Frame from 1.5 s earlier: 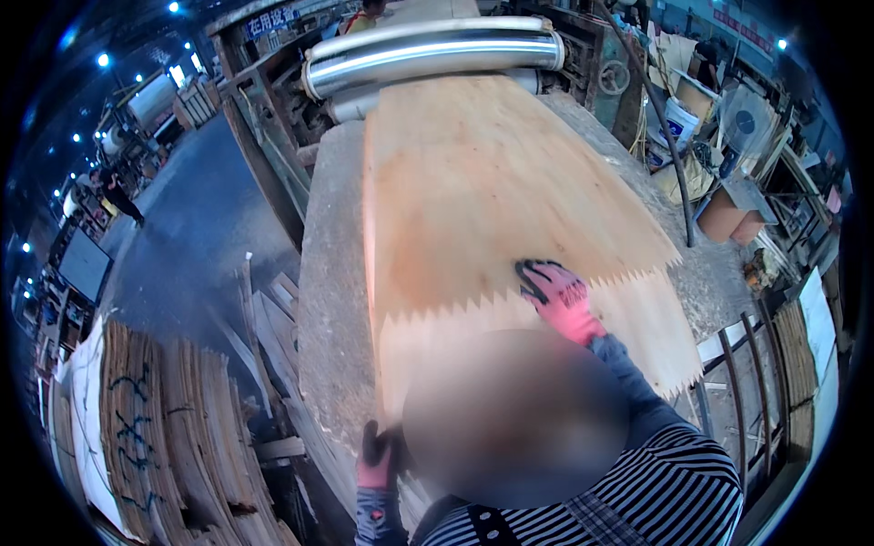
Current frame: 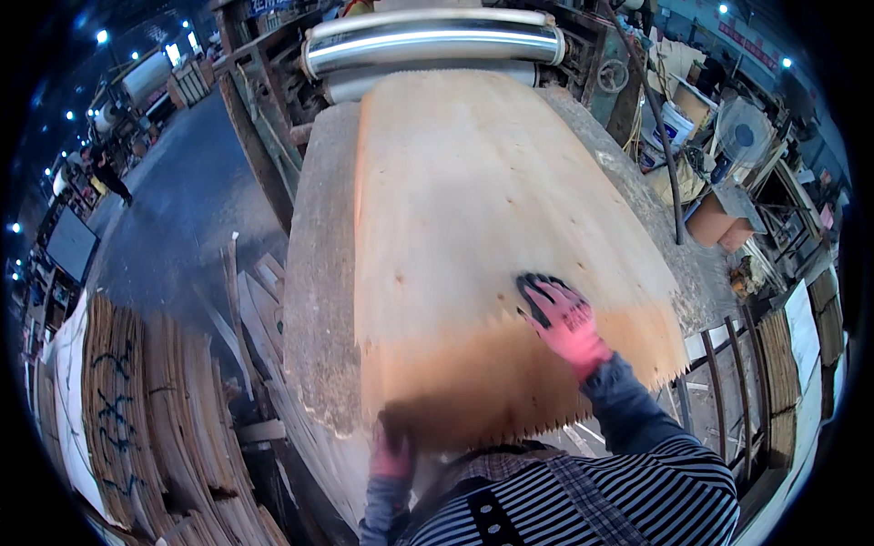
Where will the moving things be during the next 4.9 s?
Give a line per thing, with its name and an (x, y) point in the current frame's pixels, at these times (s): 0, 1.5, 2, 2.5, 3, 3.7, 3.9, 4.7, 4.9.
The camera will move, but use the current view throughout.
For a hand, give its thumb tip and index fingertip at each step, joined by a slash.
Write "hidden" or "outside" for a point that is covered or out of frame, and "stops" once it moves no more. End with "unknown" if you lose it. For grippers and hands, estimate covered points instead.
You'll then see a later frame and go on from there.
tan serrated veneer sheet: (498, 375) (476, 234) (473, 137) (401, 155) hidden hidden hidden hidden hidden
streaked serrated veneer sheet: hidden (490, 407) (490, 407) (471, 287) (498, 279) (485, 130) (468, 112) hidden hidden
pale serrated veneer sheet: hidden hidden hidden hidden hidden (517, 287) (517, 287) (466, 284) (485, 202)
left hand: (410, 435)/(381, 415) (412, 418)/(390, 399) (396, 417)/(384, 396) (485, 388)/(455, 347) (404, 411)/(407, 396) (409, 409)/(403, 396) (411, 416)/(407, 399) (423, 432)/(407, 408) (410, 417)/(388, 399)
right hand: (531, 317)/(531, 290) (554, 364)/(555, 332) (482, 255)/(484, 225) (547, 454)/(549, 409) (574, 448)/(577, 425) (485, 268)/(489, 237) (521, 360)/(524, 318) (571, 413)/(578, 376) (541, 340)/(543, 303)

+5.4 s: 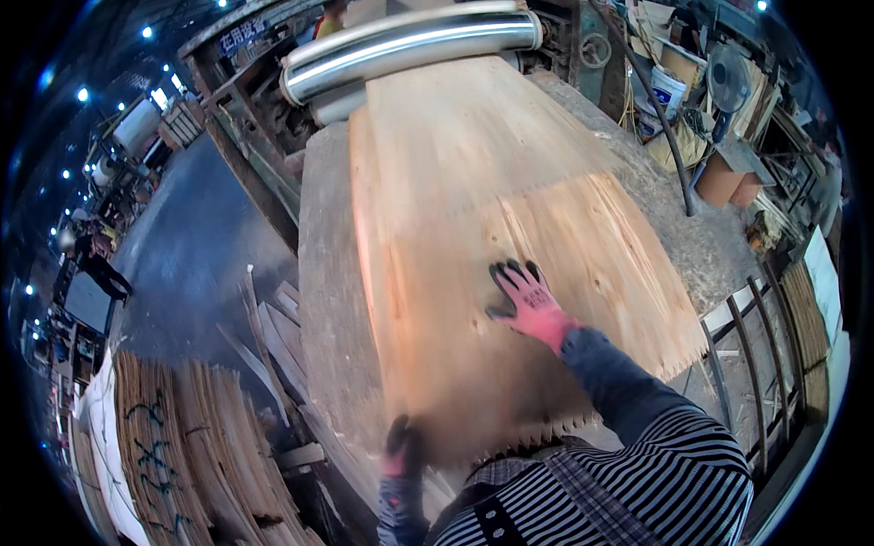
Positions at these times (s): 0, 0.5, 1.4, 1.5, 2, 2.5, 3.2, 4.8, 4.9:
pale serrated veneer sheet: (471, 134) (414, 186) hidden hidden hidden hidden hidden hidden hidden
knotty serrated veneer sheet: (526, 300) (530, 302) (466, 157) (456, 139) (407, 206) hidden hidden hidden hidden
pale serrated veneer sheet: hidden (504, 317) (504, 317) (504, 317) (520, 320) (471, 261) (429, 141) hidden hidden
tan serrated veneer sheet: hidden hidden hidden hidden (404, 388) (404, 388) (404, 388) (443, 141) (433, 134)
left hand: (414, 431)/(413, 418) (522, 465)/(534, 437) (428, 448)/(414, 432) (431, 445)/(422, 430) (509, 478)/(517, 448) (433, 463)/(420, 445) (421, 461)/(406, 443) (430, 455)/(423, 440) (442, 446)/(449, 444)
right hand: (496, 317)/(501, 271) (631, 423)/(638, 397) (490, 256)/(488, 231) (489, 282)/(489, 245) (603, 455)/(616, 418) (566, 399)/(563, 368) (510, 341)/(505, 303) (497, 342)/(492, 294) (540, 398)/(534, 348)

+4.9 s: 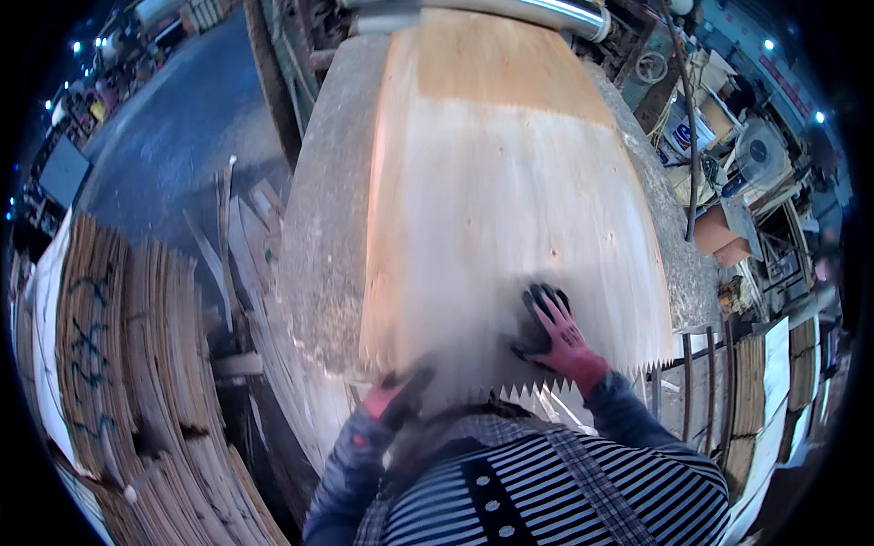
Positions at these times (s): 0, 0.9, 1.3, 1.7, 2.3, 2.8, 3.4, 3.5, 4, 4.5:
pale serrated veneer sheet: (512, 225) (529, 152) (547, 87) (533, 51) hidden hidden hidden hidden hidden hidden
beige serrated veneer sheet: hidden (483, 329) (483, 329) (527, 211) (508, 230) (533, 108) (533, 101) (533, 101) (533, 101) hidden
beige serrated veneer sheet: hidden hidden hidden hidden hidden (488, 290) (515, 273) (516, 262) (492, 263) (542, 133)
left hand: (422, 377)/(427, 377) (371, 347)/(347, 326) (354, 340)/(346, 326) (432, 331)/(442, 325) (380, 406)/(382, 385) (366, 345)/(354, 329) (382, 307)/(377, 301) (403, 274)/(406, 273) (384, 395)/(408, 381) (397, 355)/(367, 331)
right hand: (525, 352)/(534, 298) (534, 300)/(536, 268) (507, 200)/(520, 173) (530, 390)/(540, 343) (516, 413)/(519, 377) (503, 219)/(502, 193) (510, 362)/(524, 315) (517, 375)/(538, 325) (569, 422)/(578, 403) (553, 288)/(557, 262)

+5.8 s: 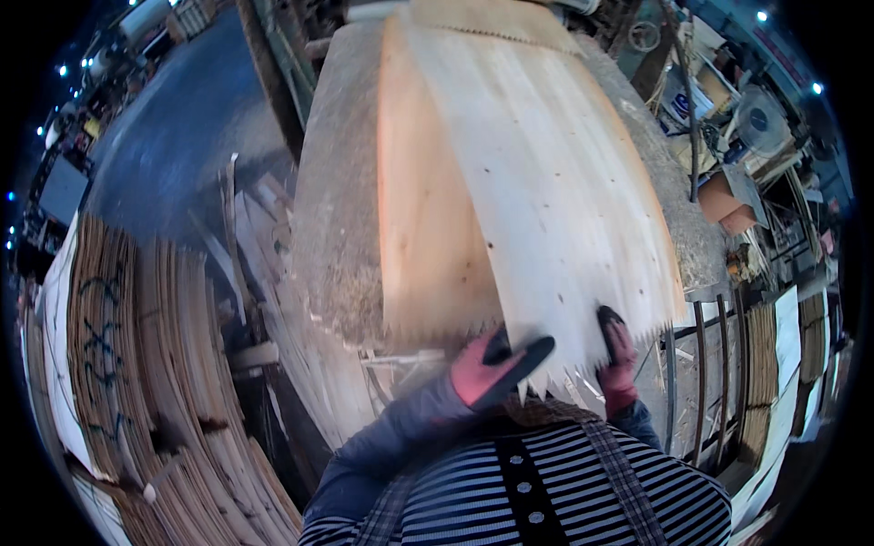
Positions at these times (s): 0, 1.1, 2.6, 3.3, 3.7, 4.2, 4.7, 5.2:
whitish serrated veneer sheet: (553, 191) (511, 75) hidden hidden hidden hidden hidden hidden
tan serrated veneer sheet: (430, 218) (430, 218) (543, 56) (519, 13) hidden hidden hidden hidden
pale serrated veneer sheet: hidden hidden (509, 245) (531, 173) (528, 217) (514, 109) (519, 116) (514, 154)
left hand: (515, 356)/(528, 329) (384, 330)/(371, 311) (381, 323)/(371, 313) (448, 319)/(450, 305) (448, 408)/(462, 376) (411, 320)/(384, 300) (370, 313)/(367, 304) (387, 278)/(386, 278)
right hand: (598, 362)/(603, 329) (504, 192)/(512, 161) (532, 190)/(533, 164) (539, 359)/(555, 314) (611, 373)/(620, 350) (542, 219)/(546, 194) (550, 275)/(552, 248) (531, 306)/(532, 286)

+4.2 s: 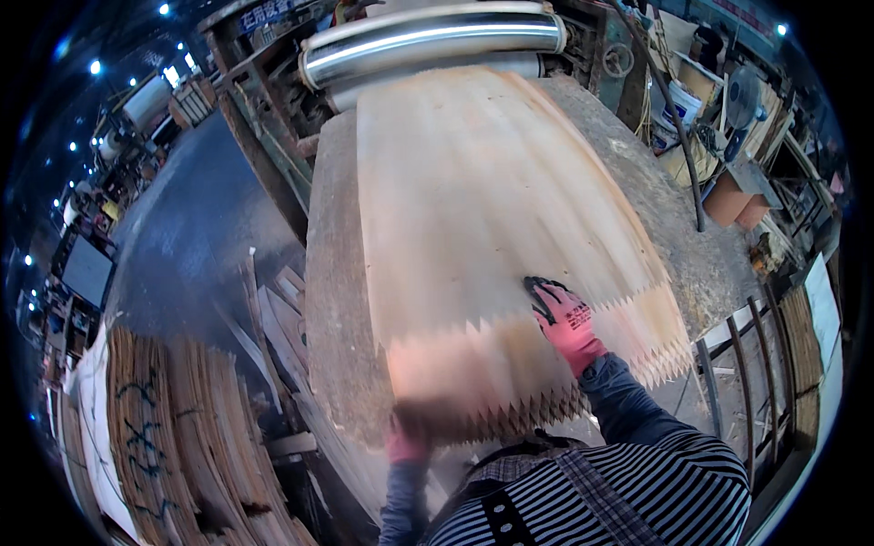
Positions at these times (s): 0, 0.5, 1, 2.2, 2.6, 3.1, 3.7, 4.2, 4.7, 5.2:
pale serrated veneer sheet: (492, 205) (499, 208) (503, 245) (547, 250) (533, 259) hidden hidden hidden hidden hidden
left hand: (425, 423)/(399, 406) (389, 416)/(387, 406) (403, 379)/(403, 377) (468, 419)/(443, 392) (462, 416)/(438, 390) (647, 491)/(667, 464) (688, 511)/(683, 497) (740, 537)/(735, 535) unknown
right hand: (535, 316)/(537, 289) (550, 366)/(550, 341) (540, 392)/(539, 374) (576, 430)/(582, 407) (635, 503)/(651, 491) outside unknown

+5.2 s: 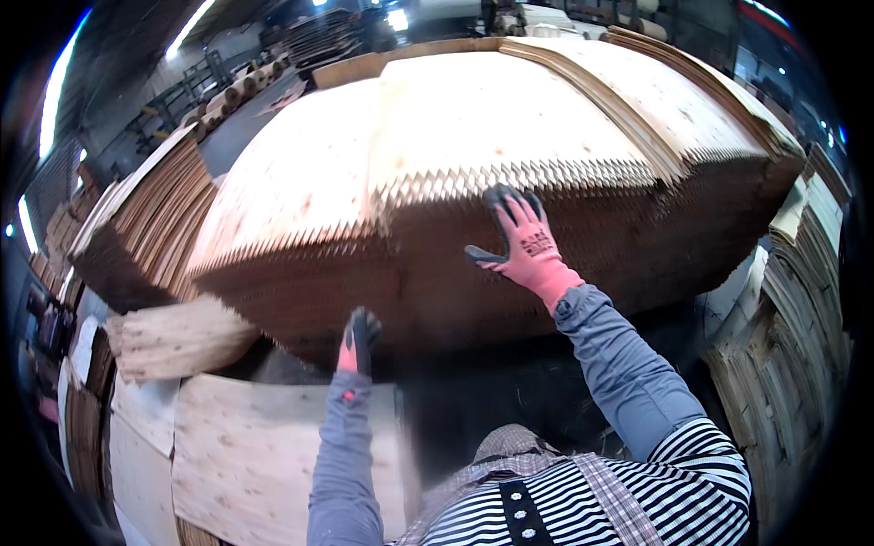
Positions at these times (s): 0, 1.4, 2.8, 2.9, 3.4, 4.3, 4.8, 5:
bundle of serrated veneer sheets: (492, 120) (466, 142) (462, 185) (459, 188) (454, 163) (436, 131) (370, 233) (310, 472)
left hand: (353, 321)/(361, 313) (334, 163)/(357, 175) (326, 279)/(339, 292) (326, 280)/(337, 294) (336, 298)/(346, 303) (320, 207)/(320, 221) (244, 394)/(253, 404) outside
right hand: (483, 261)/(497, 202) (535, 163)/(555, 136) (623, 265)/(633, 253) (619, 268)/(628, 255) (600, 280)/(612, 269) (573, 113)/(555, 115) (590, 146)/(542, 146) (537, 203)/(474, 219)

